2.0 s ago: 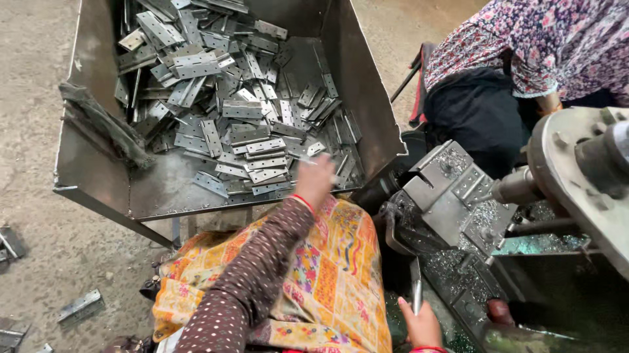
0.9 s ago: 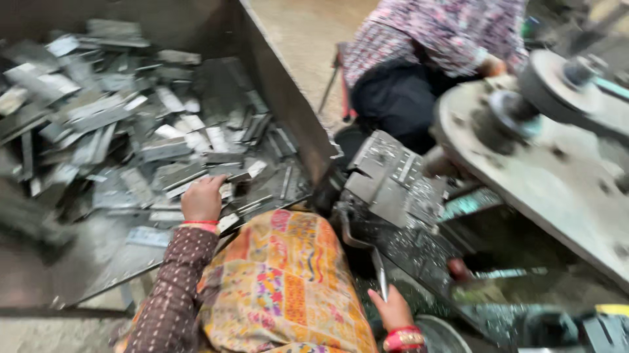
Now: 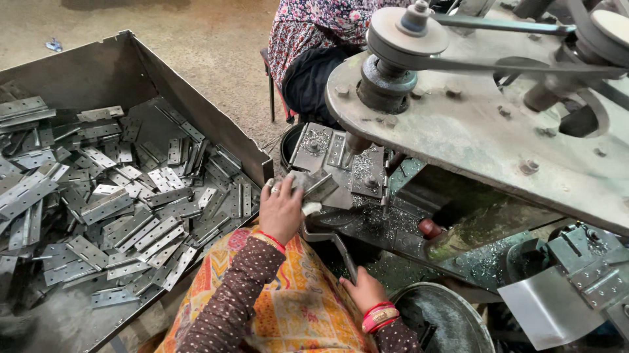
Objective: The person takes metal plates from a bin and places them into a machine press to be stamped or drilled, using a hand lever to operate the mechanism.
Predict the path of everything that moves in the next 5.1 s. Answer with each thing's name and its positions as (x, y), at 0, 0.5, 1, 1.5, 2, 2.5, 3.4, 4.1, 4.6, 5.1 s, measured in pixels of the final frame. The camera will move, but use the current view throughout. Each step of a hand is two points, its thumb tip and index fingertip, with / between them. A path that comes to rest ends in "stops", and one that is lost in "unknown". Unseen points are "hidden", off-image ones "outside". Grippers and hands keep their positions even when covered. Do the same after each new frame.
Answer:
bent metal hand lever: (337, 241) (338, 242) (337, 253) (337, 254) (335, 253) (335, 254) (336, 246) (337, 242) (339, 248) (337, 249)
steel hinge plate with holes: (314, 186) (326, 181) (328, 172) (331, 167) (333, 160) (333, 152) (330, 181) (329, 177) (333, 175) (333, 165)
left hand: (312, 205)/(304, 181) (328, 197)/(327, 186) (329, 195)/(328, 183) (330, 191)/(330, 182) (330, 185)/(330, 181) (333, 175)/(334, 173) (344, 194)/(342, 190) (336, 190)/(330, 179) stops

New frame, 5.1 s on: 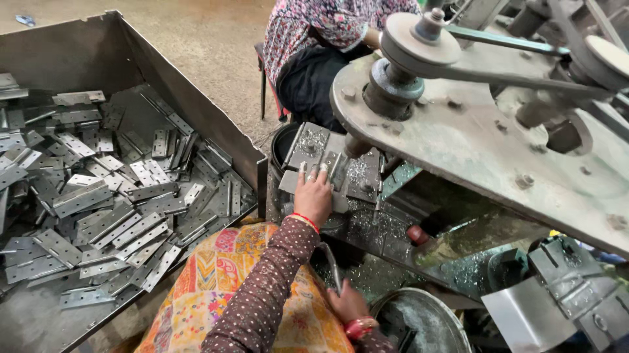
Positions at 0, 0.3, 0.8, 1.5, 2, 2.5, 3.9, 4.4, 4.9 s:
steel hinge plate with holes: (142, 240) (142, 240) (142, 240) (130, 259) (184, 221) (333, 196) (337, 174) (338, 163) (339, 152)
left hand: (326, 190)/(326, 182) (327, 181)/(326, 178) (328, 184)/(327, 180) (165, 249)/(145, 234) (193, 228)/(193, 214) (323, 214)/(321, 192) (330, 192)/(328, 184) (331, 188)/(330, 185) (334, 179)/(334, 176)

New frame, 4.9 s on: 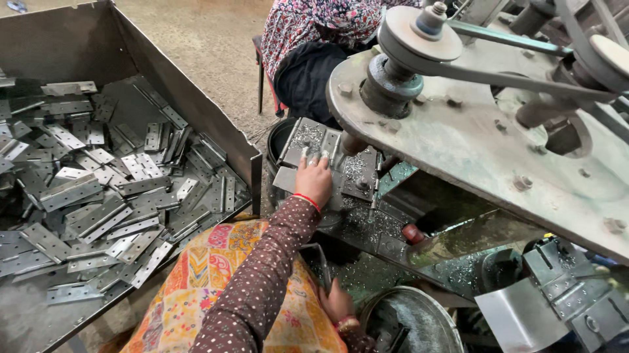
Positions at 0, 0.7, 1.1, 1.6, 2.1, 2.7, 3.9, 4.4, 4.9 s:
steel hinge plate with holes: (330, 149) (333, 213) (326, 193) (324, 184) (321, 178) (326, 171) (331, 154) (327, 154) hidden
left hand: (327, 176)/(327, 174) (328, 226)/(330, 218) (331, 209)/(333, 195) (320, 201)/(319, 189) (319, 192)/(317, 182) (323, 191)/(321, 183) (328, 181)/(327, 177) (324, 179)/(323, 178) (184, 230)/(181, 223)
right hand: (321, 286)/(334, 283) (325, 279)/(341, 280) (324, 279)/(339, 280) (326, 280)/(342, 280) (325, 283)/(340, 282) (326, 287)/(341, 288) (327, 286)/(341, 288) (332, 289)/(346, 289) (336, 288)/(350, 290)

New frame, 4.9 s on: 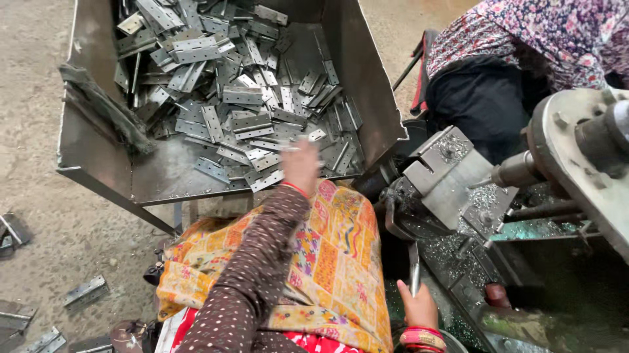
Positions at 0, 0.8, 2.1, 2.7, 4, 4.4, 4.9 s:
bent metal hand lever: (413, 251) (412, 250) (399, 250) (397, 248) (411, 251) (410, 245) (399, 248)
steel hinge plate with holes: hidden (401, 152) (467, 182) (473, 172) (472, 211) (448, 188) (461, 185)
left hand: (313, 157)/(312, 151) (390, 153)/(395, 142) (454, 196)/(453, 191) (454, 190)/(455, 185) (466, 222)/(470, 217) (443, 208)/(444, 191) (448, 200)/(451, 189)
right hand: (399, 283)/(409, 293) (397, 281)/(408, 291) (383, 279)/(392, 287) (380, 279)/(390, 286) (397, 277)/(407, 288) (394, 278)/(407, 290) (383, 279)/(394, 286)

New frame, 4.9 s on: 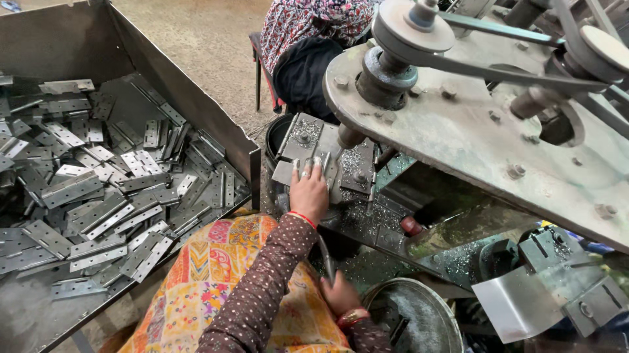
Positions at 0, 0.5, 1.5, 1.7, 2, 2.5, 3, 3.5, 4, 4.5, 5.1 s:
bent metal hand lever: (320, 242) (325, 241) (324, 237) (321, 245) (322, 239) (320, 246) (335, 239) stops
steel hinge plate with holes: (323, 167) (326, 162) (329, 147) (331, 145) (328, 147) (327, 147) hidden hidden hidden hidden hidden
steel hinge plate with holes: (150, 259) (150, 259) (150, 259) (150, 259) (150, 259) (150, 259) (150, 259) (150, 267) (292, 171) (321, 174) (320, 182)
left hand: (321, 185)/(319, 174) (324, 181)/(322, 175) (324, 176)/(323, 173) (326, 170)/(325, 166) (322, 179)/(322, 176) (321, 180)/(324, 174) (299, 188)/(298, 174) (156, 271)/(156, 266) (282, 182)/(284, 165) (312, 178)/(310, 166) (324, 195)/(318, 180)
right hand: (322, 278)/(335, 277) (328, 278)/(341, 276) (326, 278)/(343, 281) (324, 279)/(335, 279) (324, 277)/(340, 276) (322, 283)/(335, 278) (338, 273)/(356, 276) (340, 274)/(356, 277) (336, 273)/(352, 275) (335, 273)/(350, 274) (339, 269)/(358, 269)

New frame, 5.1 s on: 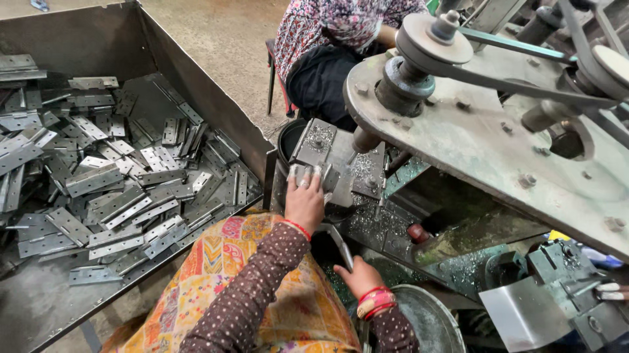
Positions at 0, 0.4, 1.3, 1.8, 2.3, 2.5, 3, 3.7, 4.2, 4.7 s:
bent metal hand lever: (333, 233) (333, 235) (331, 245) (325, 247) (327, 243) (327, 243) (329, 242) (329, 238) stops
steel hinge plate with holes: (320, 178) (332, 167) (336, 163) (336, 161) (340, 150) (338, 152) (338, 150) (338, 152) (340, 183) (320, 165)
left hand: (324, 192)/(319, 178) (337, 183)/(331, 171) (333, 181)/(329, 170) (333, 179)/(331, 170) (334, 172)/(334, 163) (332, 175)/(332, 167) (334, 172)/(334, 166) (333, 178)/(334, 175) (338, 196)/(341, 187) (323, 181)/(310, 163)
right hand: (335, 266)/(354, 267) (334, 268)/(351, 268) (329, 276)/(340, 275) (325, 279)/(337, 276) (327, 278)/(338, 278) (327, 279)/(340, 278) (329, 277)/(344, 281) (331, 273)/(347, 275) stops

